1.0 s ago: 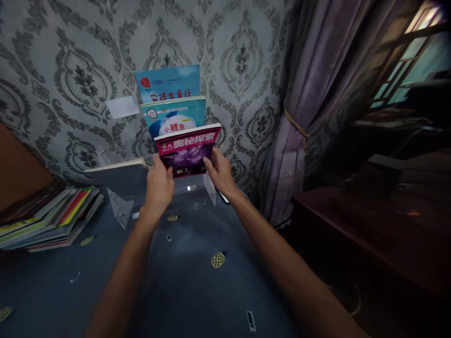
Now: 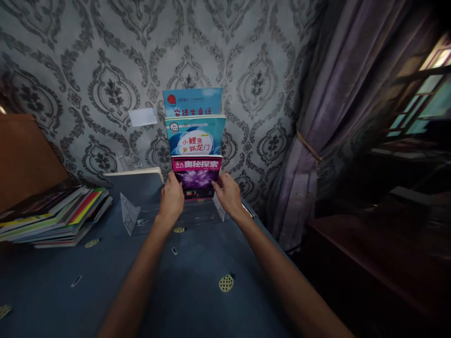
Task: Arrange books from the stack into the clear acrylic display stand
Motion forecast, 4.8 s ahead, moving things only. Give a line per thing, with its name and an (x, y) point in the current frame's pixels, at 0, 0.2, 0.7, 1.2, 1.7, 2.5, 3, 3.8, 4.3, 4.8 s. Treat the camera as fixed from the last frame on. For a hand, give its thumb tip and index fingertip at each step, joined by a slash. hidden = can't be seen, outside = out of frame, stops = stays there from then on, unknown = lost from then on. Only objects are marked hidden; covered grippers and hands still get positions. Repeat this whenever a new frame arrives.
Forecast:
left hand: (178, 183)/(178, 177) (177, 183)/(173, 171) (178, 185)/(175, 172) (182, 186)/(177, 178) (182, 185)/(179, 178) (182, 184)/(185, 183) stops
right hand: (213, 181)/(212, 178) (214, 181)/(213, 172) (218, 180)/(215, 175) (221, 179)/(217, 171) (222, 179)/(218, 171) (220, 179)/(215, 177) stops

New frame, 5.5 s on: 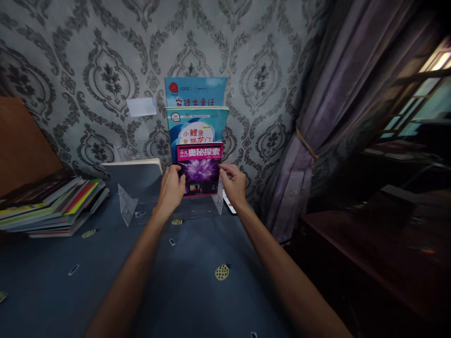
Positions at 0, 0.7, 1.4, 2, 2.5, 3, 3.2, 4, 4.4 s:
dark blue military book with black back cover: (37, 192) (37, 192) (37, 192) (37, 192) (37, 192) (37, 192) (37, 192) (37, 192) (22, 196)
left hand: (182, 175)/(182, 170) (182, 175)/(183, 168) (184, 175)/(183, 163) (187, 175)/(186, 160) (187, 173)/(188, 159) (186, 170)/(187, 156) (184, 165)/(185, 151) (142, 181)/(149, 172) (61, 185)/(46, 178)
right hand: (220, 170)/(215, 166) (220, 171)/(214, 168) (220, 170)/(215, 165) (222, 169)/(216, 165) (226, 166)/(220, 161) (230, 161)/(223, 157) (231, 160)/(224, 156) (220, 162)/(213, 156) (167, 208)/(148, 206)

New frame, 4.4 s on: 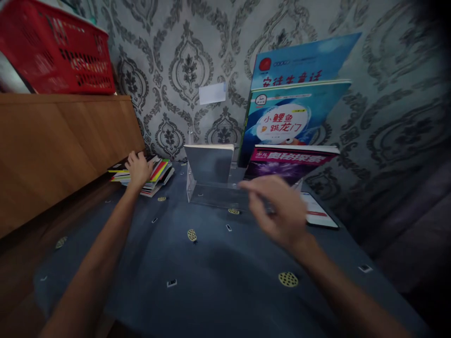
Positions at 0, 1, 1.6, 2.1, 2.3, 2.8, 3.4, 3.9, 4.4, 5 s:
dark blue military book with black back cover: (130, 163) (137, 168) (142, 186) (146, 208) (149, 221) (192, 243) (202, 249) (200, 249) (199, 256) (203, 263)
left hand: (151, 159)/(143, 153) (145, 178)/(146, 172) (148, 204)/(151, 193) (148, 228)/(153, 214) (151, 240)/(158, 228) (217, 291)/(213, 266) (185, 221)/(189, 213) (184, 220)/(188, 213) (198, 222)/(204, 218) (183, 224)/(186, 221)
right hand: (249, 194)/(235, 187) (198, 248)/(193, 251) (198, 248)/(192, 251) (198, 248)/(193, 251) (197, 247)/(192, 250) (207, 233)/(198, 226) (204, 237)/(195, 232) (203, 243)/(197, 231) (214, 266)/(210, 248) (202, 260)/(194, 246)

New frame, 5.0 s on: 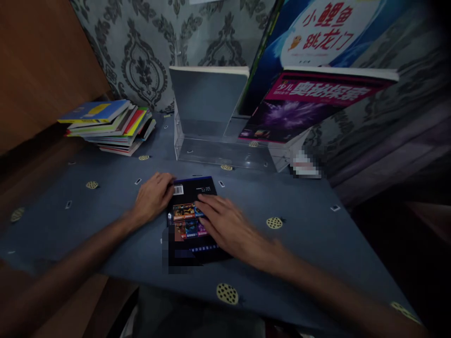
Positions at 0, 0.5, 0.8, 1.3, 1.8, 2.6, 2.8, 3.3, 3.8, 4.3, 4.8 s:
dark blue military book with black back cover: (197, 219) (198, 223) (196, 218) (195, 211) (197, 212) (197, 210) (196, 210) (198, 208) (196, 209) (197, 213) (200, 213)
left hand: (173, 184)/(176, 180) (164, 188)/(174, 171) (170, 187)/(177, 180) (188, 178)/(192, 178) (201, 185)/(204, 183) (206, 240)/(226, 242) (204, 253)/(226, 252) (171, 251)/(185, 244) (167, 246)/(173, 235) (167, 206)/(187, 217) (174, 215)/(188, 221)
right hand: (199, 218)/(188, 206) (185, 198)/(174, 188) (210, 189)/(199, 181) (212, 188)/(205, 178) (210, 213)/(208, 174) (210, 185)/(207, 172) (210, 185)/(207, 172) (196, 270)/(186, 251) (211, 274)/(197, 244) (218, 256)/(209, 226) (221, 255)/(212, 225)

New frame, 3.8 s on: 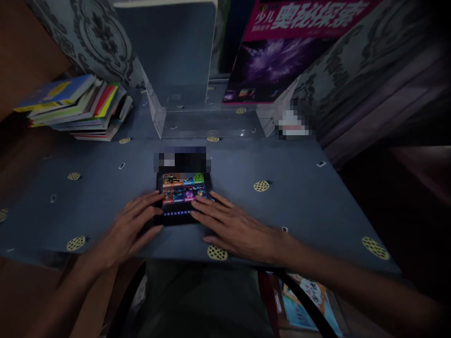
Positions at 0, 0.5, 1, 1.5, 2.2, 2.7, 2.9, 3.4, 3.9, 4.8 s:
dark blue military book with black back cover: (183, 184) (185, 187) (188, 187) (208, 178) (182, 186) (183, 188) (182, 189) (185, 187) (188, 184) (184, 187)
left hand: (158, 221)/(164, 211) (154, 185)/(176, 192) (162, 192)/(177, 196) (196, 176)/(193, 169) (182, 151)/(181, 155) (199, 162)/(203, 154) (198, 161)/(202, 153) (189, 156)/(197, 144) (189, 156)/(197, 145) (199, 166)/(201, 162)
right hand: (203, 239)/(188, 215) (209, 223)/(198, 198) (212, 222)/(201, 196) (225, 198)/(212, 184) (219, 168)/(217, 163) (228, 166)/(223, 163) (229, 169)/(219, 165) (214, 168)/(204, 167) (216, 155)/(203, 154) (230, 171)/(217, 171)

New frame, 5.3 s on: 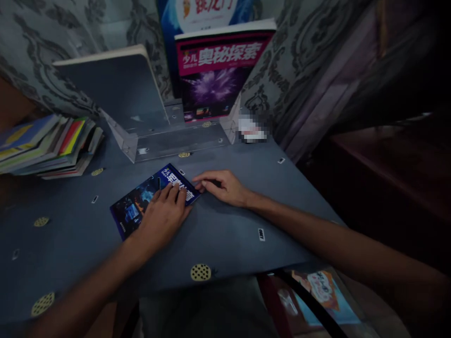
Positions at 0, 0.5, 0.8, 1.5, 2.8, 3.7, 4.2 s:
left hand: (188, 204)/(185, 189) (186, 200)/(187, 191) (186, 199)/(187, 190) (188, 203)/(187, 192) (166, 245)/(174, 228) (157, 232)/(167, 222) (145, 198)/(146, 186)
right hand: (202, 183)/(190, 182) (204, 178)/(190, 175) (204, 178)/(192, 174) (201, 194)/(192, 194) (183, 202)/(172, 203) (173, 239)/(164, 233) (168, 216)/(172, 180)

